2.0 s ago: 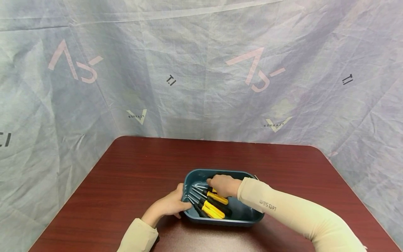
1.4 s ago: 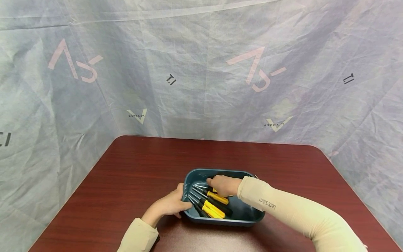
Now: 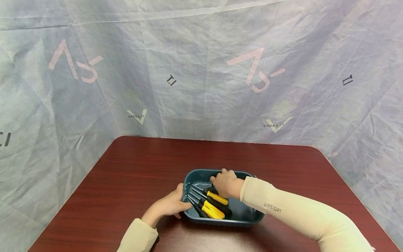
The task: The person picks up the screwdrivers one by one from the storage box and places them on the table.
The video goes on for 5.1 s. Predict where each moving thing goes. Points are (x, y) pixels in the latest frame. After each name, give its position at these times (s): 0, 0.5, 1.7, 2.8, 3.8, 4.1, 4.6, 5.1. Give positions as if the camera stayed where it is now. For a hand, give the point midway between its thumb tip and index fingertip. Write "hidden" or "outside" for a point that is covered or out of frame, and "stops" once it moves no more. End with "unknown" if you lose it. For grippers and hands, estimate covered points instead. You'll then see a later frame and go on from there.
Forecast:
small yellow-handled screwdriver: (216, 186) (218, 183) (225, 173) (239, 164) (254, 161) (258, 161) (263, 162) (266, 164)
right hand: (217, 188) (217, 185) (224, 175) (238, 166) (254, 163) (259, 163) (264, 163) (267, 166)

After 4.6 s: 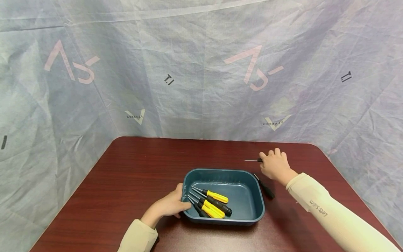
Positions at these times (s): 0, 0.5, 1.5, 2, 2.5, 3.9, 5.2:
small yellow-handled screwdriver: (263, 160) (266, 162) (268, 171) (270, 177) (269, 177) stops
right hand: (264, 161) (266, 164) (271, 172) (270, 179) (270, 180) (268, 180) (269, 184)

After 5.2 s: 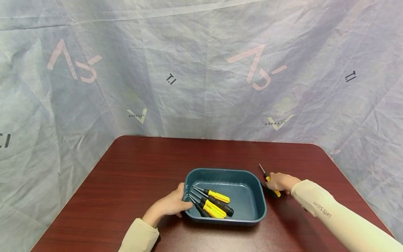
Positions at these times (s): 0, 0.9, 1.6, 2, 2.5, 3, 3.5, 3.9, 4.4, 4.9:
right hand: (271, 184) (269, 180) (268, 175) (265, 170) (260, 169) (252, 167) (245, 167) (237, 168) (226, 173) (219, 176)

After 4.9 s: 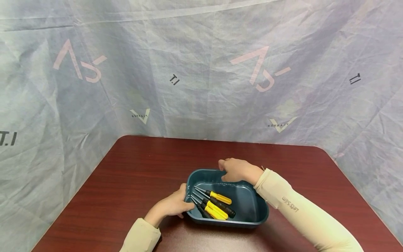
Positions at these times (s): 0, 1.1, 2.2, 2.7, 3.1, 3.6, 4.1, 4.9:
small yellow-handled screwdriver: (213, 195) (213, 195) (214, 194) (215, 193) (215, 193) (215, 191) (216, 187) (220, 184)
right hand: (221, 177) (214, 193) (215, 196) (214, 195) (213, 195) (212, 193) (213, 188) (214, 185)

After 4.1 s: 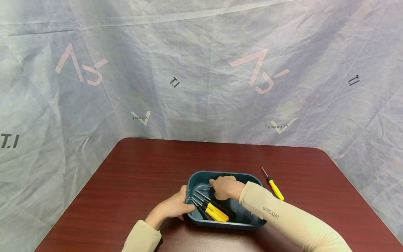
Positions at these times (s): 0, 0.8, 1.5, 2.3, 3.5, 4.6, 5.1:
small yellow-handled screwdriver: (217, 188) (220, 186) (223, 181) (229, 176) (241, 170) (252, 167) (258, 167)
right hand: (213, 190) (215, 186) (217, 182) (225, 177) (239, 171) (250, 169) (255, 168)

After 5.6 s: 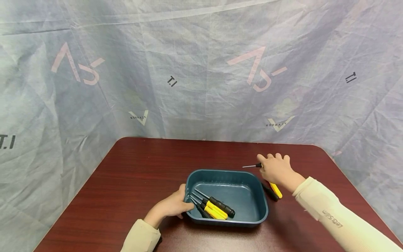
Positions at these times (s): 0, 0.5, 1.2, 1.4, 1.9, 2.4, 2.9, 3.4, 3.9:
small yellow-handled screwdriver: (264, 165) (270, 166) (279, 170) (281, 170) (281, 172) (282, 177) (281, 180) stops
right hand: (261, 166) (267, 167) (278, 172) (278, 172) (278, 175) (281, 179) (279, 181) stops

